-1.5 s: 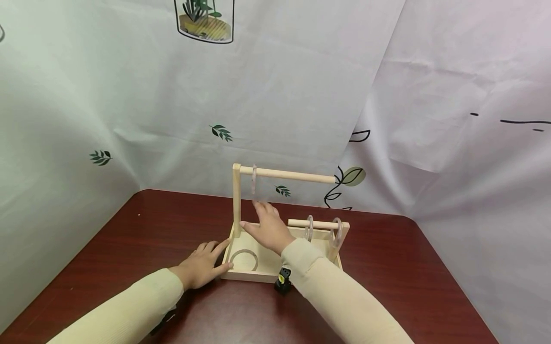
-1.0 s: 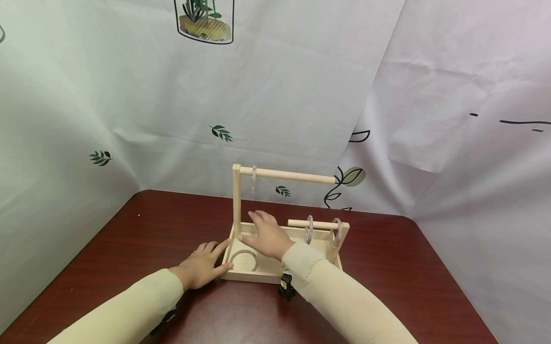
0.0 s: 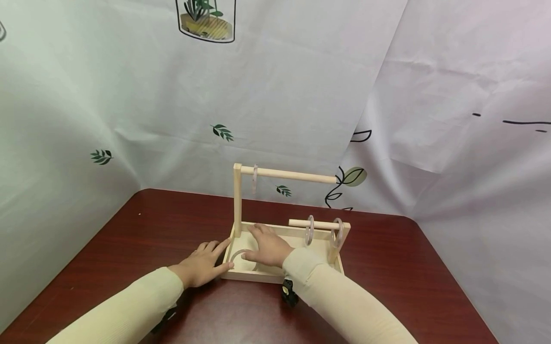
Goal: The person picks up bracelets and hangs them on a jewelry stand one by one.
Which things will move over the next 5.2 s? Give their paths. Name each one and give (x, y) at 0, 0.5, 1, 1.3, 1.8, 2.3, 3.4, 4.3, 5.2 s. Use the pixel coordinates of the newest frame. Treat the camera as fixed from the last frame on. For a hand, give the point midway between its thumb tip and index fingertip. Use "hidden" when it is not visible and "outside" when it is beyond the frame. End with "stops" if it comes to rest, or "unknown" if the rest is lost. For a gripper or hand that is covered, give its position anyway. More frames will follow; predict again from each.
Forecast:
translucent pale pink bangle: (244, 261) (244, 261) (244, 261) (244, 261) (244, 259) (241, 258) (242, 257) (244, 252) (245, 243)
right hand: (239, 243) (242, 252) (242, 255) (240, 256) (235, 257) (236, 257) (237, 263) (240, 253) (238, 246)

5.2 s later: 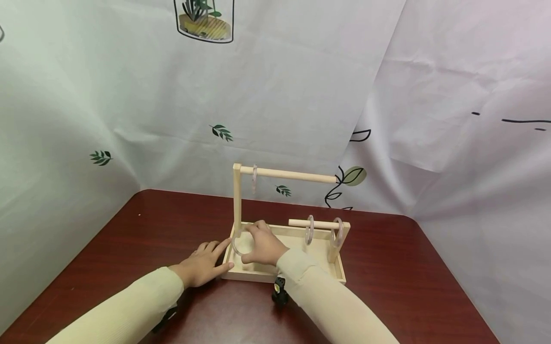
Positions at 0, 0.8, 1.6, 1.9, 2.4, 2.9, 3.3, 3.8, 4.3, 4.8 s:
translucent pale pink bangle: (244, 244) (248, 238) (250, 236) (254, 233) (258, 227) (267, 220) (278, 215) (294, 209) (306, 205) (319, 200)
right hand: (238, 246) (241, 242) (242, 241) (245, 235) (249, 229) (259, 220) (270, 215) (288, 209) (302, 206) (314, 201)

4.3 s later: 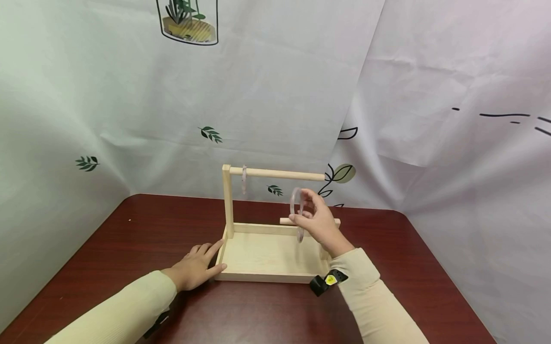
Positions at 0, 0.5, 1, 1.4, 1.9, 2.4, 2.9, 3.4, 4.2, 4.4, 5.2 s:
translucent pale pink bangle: (296, 204) (308, 198) (318, 194) (321, 189) (322, 182) (318, 182) (313, 183) (307, 183) (293, 184) (291, 182) (282, 182)
right hand: (292, 204) (304, 199) (314, 194) (318, 190) (320, 183) (316, 181) (307, 182) (302, 181) (288, 182) (285, 182) (276, 180)

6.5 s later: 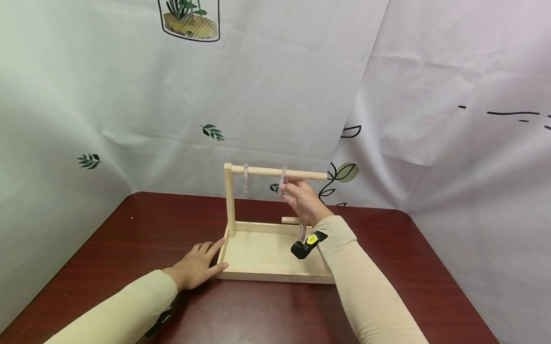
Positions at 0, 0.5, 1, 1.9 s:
right hand: (277, 181) (278, 181) (287, 186) (299, 194)

